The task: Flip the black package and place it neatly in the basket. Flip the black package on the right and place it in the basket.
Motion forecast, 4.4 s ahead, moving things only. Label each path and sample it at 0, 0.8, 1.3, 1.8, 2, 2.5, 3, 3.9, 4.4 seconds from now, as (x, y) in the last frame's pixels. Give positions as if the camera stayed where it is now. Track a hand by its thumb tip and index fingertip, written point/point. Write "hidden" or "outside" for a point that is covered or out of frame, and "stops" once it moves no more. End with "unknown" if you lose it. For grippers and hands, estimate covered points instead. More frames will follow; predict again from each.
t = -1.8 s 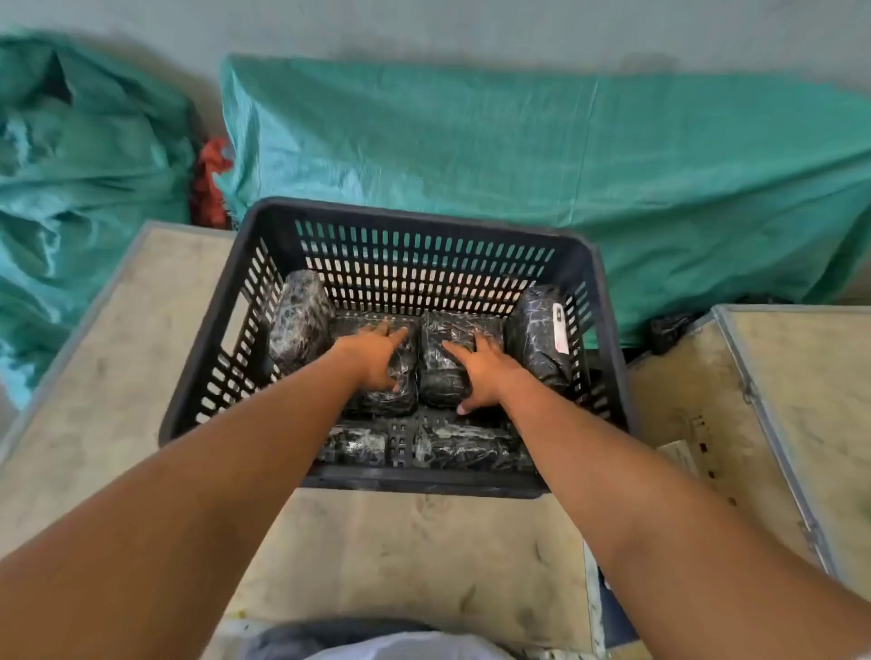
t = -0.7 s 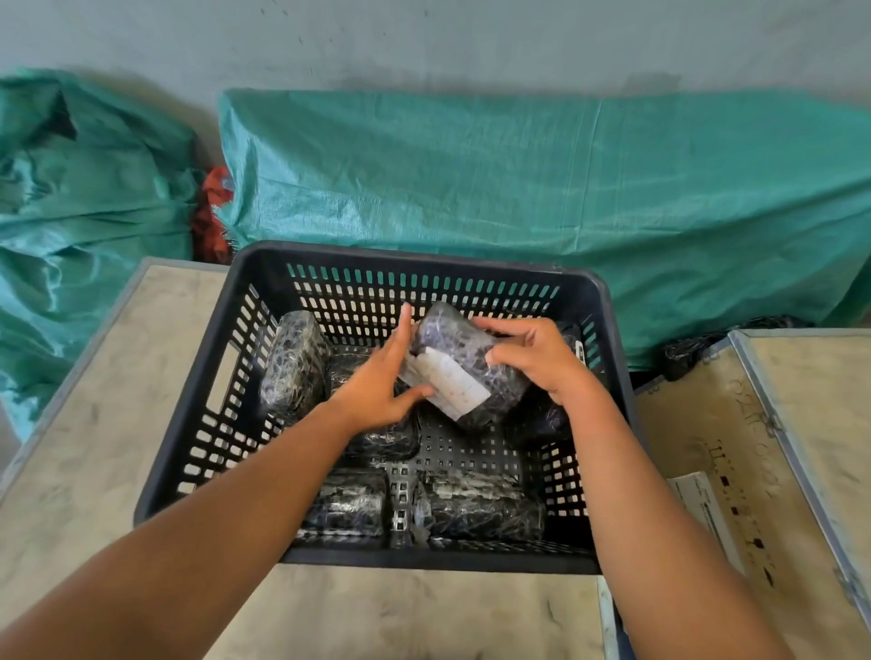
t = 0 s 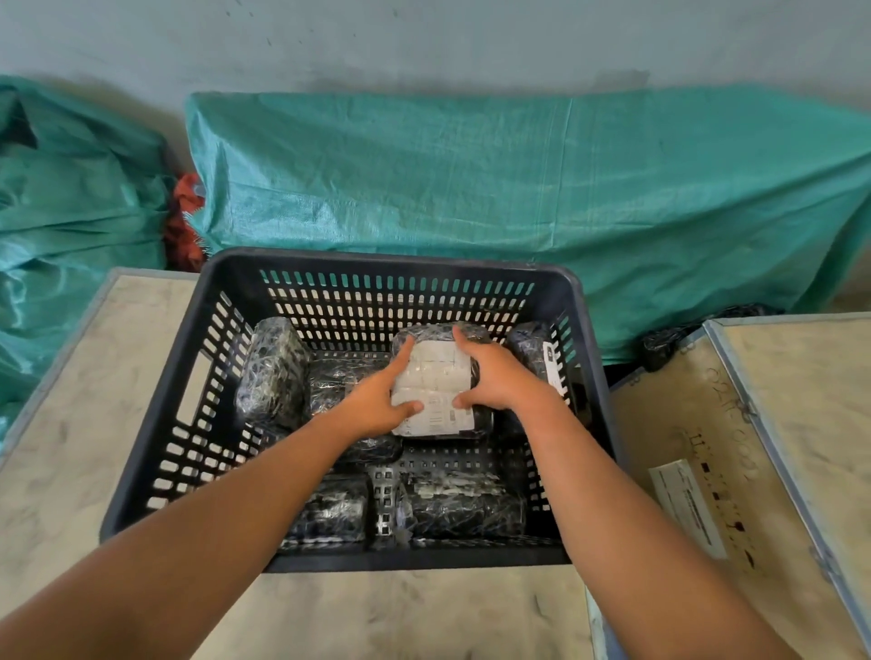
black wrapped package with white label: (441, 382) (435, 392) (442, 406) (442, 406) (442, 406) (442, 406) (442, 406) hidden hidden
matte black package with long label: (536, 363) (536, 363) (505, 395) (509, 397) (524, 388) (485, 403) (472, 339) (451, 376) (452, 386)
left hand: (423, 402)/(410, 335) (433, 407)/(422, 363) (432, 407)/(420, 366) (436, 412)/(423, 368) (471, 427)/(456, 355) (467, 382)/(425, 278) (413, 314)/(428, 262) (430, 372)/(431, 328) (425, 383)/(423, 342)
right hand: (452, 409)/(457, 327) (442, 382)/(439, 356) (485, 385)/(512, 331) (495, 386)/(517, 334) (508, 360)/(537, 308) (528, 268)/(549, 254) (476, 358)/(506, 277) (455, 408)/(473, 347) (456, 414)/(473, 355)

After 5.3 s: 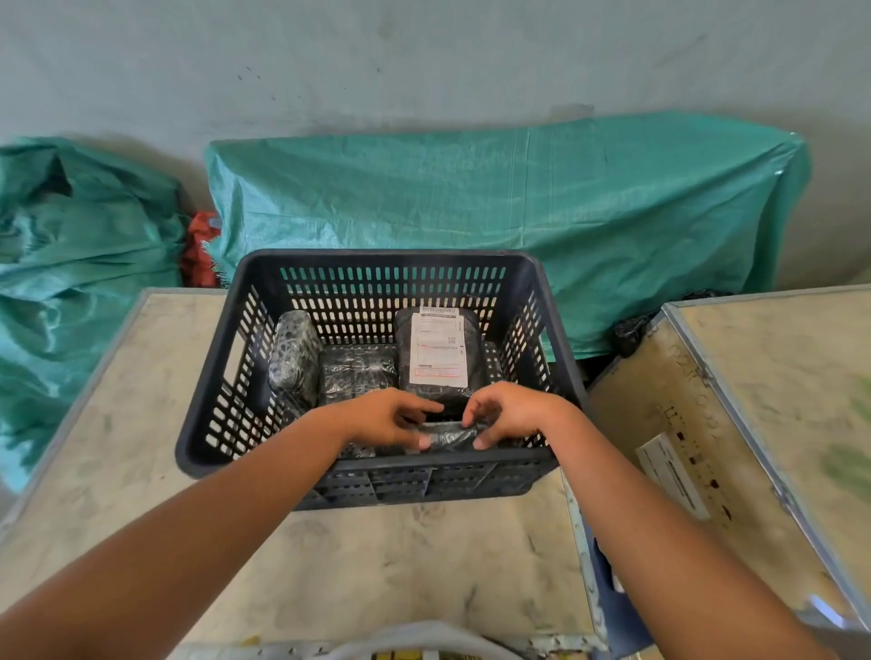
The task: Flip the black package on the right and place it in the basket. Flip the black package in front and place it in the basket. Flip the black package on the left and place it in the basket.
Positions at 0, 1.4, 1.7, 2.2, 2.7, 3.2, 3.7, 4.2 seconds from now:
black wrapped package with white label: (448, 434) (445, 312) (441, 336) (442, 342) (447, 341) stops
left hand: (428, 444)/(442, 410) (430, 348)/(419, 282) (431, 362)/(420, 314) (433, 362)/(424, 321) (381, 320)/(382, 292) (247, 391)/(229, 341) (225, 389)/(219, 347) (222, 390)/(217, 346)
right hand: (476, 448)/(463, 428) (458, 338)/(465, 291) (455, 358)/(459, 312) (445, 369)/(462, 322) (462, 353)/(479, 318) (327, 374)/(329, 332) (355, 439)/(334, 372) (367, 410)/(325, 371)

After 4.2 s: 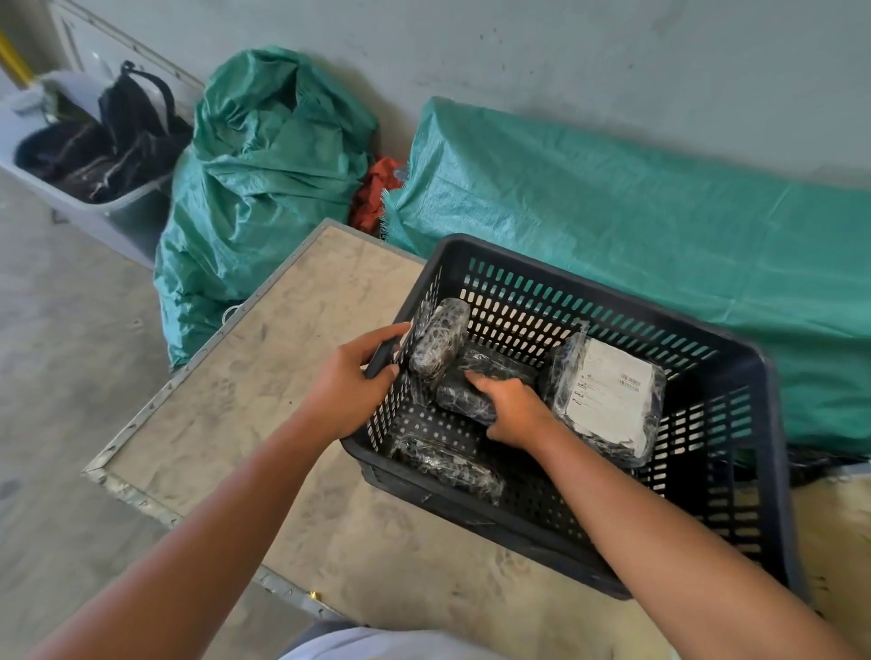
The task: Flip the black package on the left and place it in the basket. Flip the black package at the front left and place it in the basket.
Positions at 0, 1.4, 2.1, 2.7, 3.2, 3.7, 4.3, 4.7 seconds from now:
black wrapped package with white label: (483, 386) (583, 374) (523, 360) (495, 387) (497, 389) (504, 388) (497, 411) (497, 411)
left hand: (394, 365)/(410, 323) (517, 376)/(543, 356) (482, 350)/(497, 317) (474, 409)/(481, 350) (476, 393)/(469, 372) (487, 368)/(495, 321) (418, 357)/(423, 305) (396, 366)/(416, 313)
right hand: (498, 430)/(471, 371) (631, 361)/(619, 295) (516, 373)/(538, 312) (517, 394)/(519, 374) (520, 405)/(515, 391) (541, 383)/(547, 350) (418, 352)/(440, 321) (435, 369)/(460, 325)

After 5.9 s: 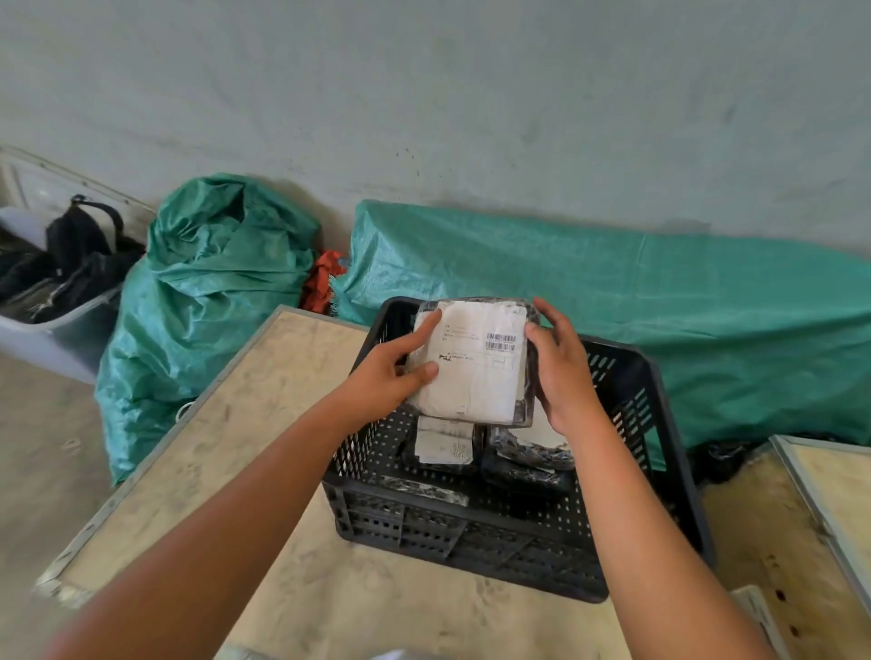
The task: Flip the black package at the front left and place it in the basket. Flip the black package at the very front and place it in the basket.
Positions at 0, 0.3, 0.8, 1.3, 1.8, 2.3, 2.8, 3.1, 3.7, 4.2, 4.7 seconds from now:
gray-black bubble-wrapped package: (471, 362) (462, 365) (453, 390) (446, 412) (448, 412) stops
black wrapped package with white label: (423, 491) (423, 491) (423, 491) (423, 491) (423, 491) (423, 491) (423, 484) (426, 479) (454, 430) (462, 377) (457, 385)
left hand: (439, 366)/(443, 313) (432, 368)/(430, 331) (425, 399)/(426, 354) (428, 451)/(422, 386) (430, 444)/(425, 380) (411, 460)/(433, 431) (396, 475)/(421, 456) (395, 456)/(420, 441) (418, 435)/(435, 365) (431, 387)/(426, 326) (436, 397)/(431, 346)
right hand: (522, 326)/(527, 299) (479, 379)/(504, 331) (459, 409)/(483, 363) (457, 433)/(478, 376) (464, 418)/(476, 396) (467, 457)/(460, 432) (455, 500)/(436, 480) (443, 485)/(433, 462) (494, 410)/(489, 391) (462, 405)/(483, 356) (459, 413)/(479, 371)

